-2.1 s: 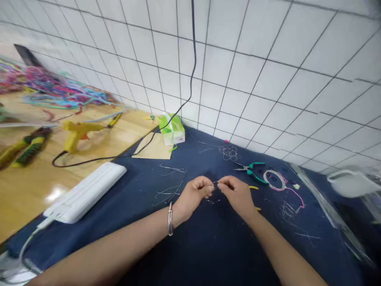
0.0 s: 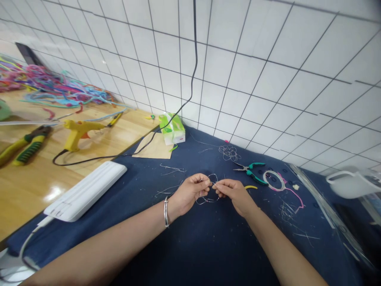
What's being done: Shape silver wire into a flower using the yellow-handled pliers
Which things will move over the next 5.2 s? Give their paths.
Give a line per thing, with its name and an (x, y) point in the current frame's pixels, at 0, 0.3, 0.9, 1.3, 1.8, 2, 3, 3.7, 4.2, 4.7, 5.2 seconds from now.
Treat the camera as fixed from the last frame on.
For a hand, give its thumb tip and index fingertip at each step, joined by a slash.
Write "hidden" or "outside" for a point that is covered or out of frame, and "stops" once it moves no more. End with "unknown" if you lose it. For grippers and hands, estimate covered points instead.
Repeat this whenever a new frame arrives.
silver wire flower ring: (209, 191) (210, 192) (210, 194) (210, 195) (209, 195) (209, 195) (209, 195) (207, 199) stops
right hand: (219, 186)/(214, 188) (218, 186)/(217, 191) (217, 186)/(220, 191) (221, 183)/(219, 185) (219, 187)/(218, 190) (219, 188)/(218, 191) (219, 187)/(218, 191) (216, 190)/(217, 193) (214, 193)/(216, 195) stops

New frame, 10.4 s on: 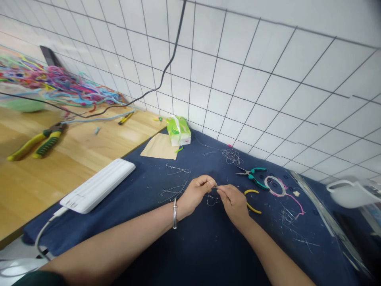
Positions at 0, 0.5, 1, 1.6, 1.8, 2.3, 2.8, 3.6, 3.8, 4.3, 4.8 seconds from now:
yellow-handled pliers: (249, 199) (249, 199) (246, 199) (235, 199) (237, 199) (237, 201) (237, 200) (240, 201) (241, 200) (241, 202) (243, 206)
left hand: (215, 182)/(215, 187) (213, 181)/(214, 185) (214, 181)/(215, 186) (215, 182)/(218, 187) (216, 184)/(218, 189) (217, 186)/(219, 190) (216, 186)/(219, 190) (216, 189)/(221, 191) (216, 186)/(219, 190) (217, 187)/(219, 191) (220, 189)/(221, 194)
right hand: (221, 192)/(217, 189) (228, 198)/(228, 184) (246, 202)/(246, 197) (231, 207)/(233, 197) (232, 207)/(233, 198) (233, 208)/(234, 198) (234, 207)/(234, 198) (237, 207)/(233, 204) (237, 205)/(234, 203) (237, 207)/(234, 205) (236, 209)/(233, 212)

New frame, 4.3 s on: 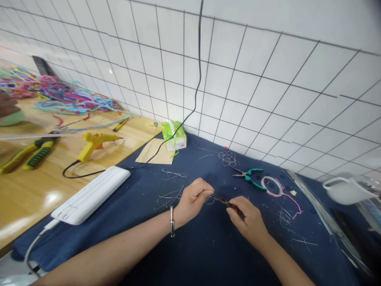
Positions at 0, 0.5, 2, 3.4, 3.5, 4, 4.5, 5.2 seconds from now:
silver wire flower ring: (210, 199) (210, 204) (210, 202) (207, 210) (206, 210) (213, 203) (212, 208) (213, 228)
left hand: (211, 191)/(214, 194) (214, 193)/(215, 198) (212, 191)/(214, 195) (215, 191)/(213, 196) (214, 190)/(212, 195) (215, 191)/(216, 191) (219, 201)/(218, 205) (225, 223)/(222, 223)
right hand: (232, 210)/(229, 207) (231, 212)/(229, 215) (233, 213)/(232, 202) (229, 215)/(227, 216) (229, 215)/(227, 214) (233, 208)/(231, 209) (233, 204)/(230, 202) (228, 216)/(226, 219)

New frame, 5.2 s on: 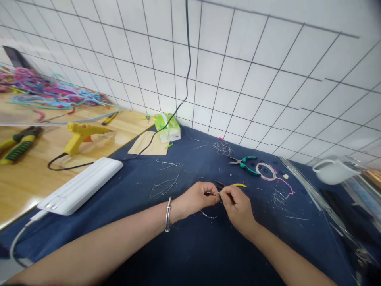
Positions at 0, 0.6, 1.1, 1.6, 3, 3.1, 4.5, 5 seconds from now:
silver wire flower ring: (210, 206) (214, 199) (212, 203) (214, 207) (212, 202) (212, 202) (210, 201) (209, 195)
left hand: (221, 200)/(219, 201) (216, 183)/(216, 191) (218, 189)/(217, 195) (220, 197)/(219, 202) (218, 194)/(219, 194) (218, 194)/(219, 193) (214, 183)/(214, 187) (208, 177)/(207, 180)
right hand: (224, 194)/(222, 197) (230, 187)/(228, 192) (228, 191)/(225, 194) (227, 194)/(225, 199) (224, 196)/(222, 197) (223, 196)/(222, 197) (221, 199)/(218, 194) (222, 198)/(218, 194)

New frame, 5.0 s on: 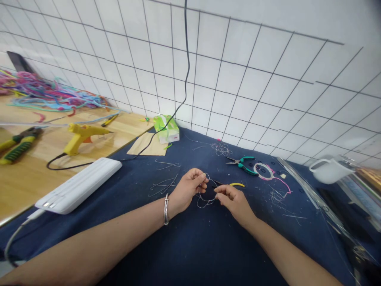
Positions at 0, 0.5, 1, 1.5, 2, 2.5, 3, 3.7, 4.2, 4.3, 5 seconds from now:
silver wire flower ring: (207, 192) (208, 194) (208, 201) (200, 219) (189, 214) (204, 201) (209, 207) (210, 214) (210, 217) (209, 217) (211, 221)
short silver wire piece: hidden hidden hidden hidden (155, 158) (219, 175) (223, 191) (220, 197) (223, 201) stops
left hand: (206, 175)/(205, 178) (208, 177)/(208, 180) (208, 179)/(208, 184) (207, 195)/(210, 199) (196, 200)/(205, 202) (208, 180)/(210, 187) (214, 185)/(215, 194) (219, 195)/(218, 198) (220, 198)/(219, 203) (220, 198)/(220, 204) (220, 202)/(219, 207)
right hand: (220, 195)/(216, 192) (220, 194)/(218, 198) (225, 185)/(220, 192) (179, 166)/(179, 167) (160, 159)/(162, 162) (227, 175)/(223, 175) (232, 195)/(227, 194) (229, 198)/(227, 201) (230, 200)/(229, 203) stops

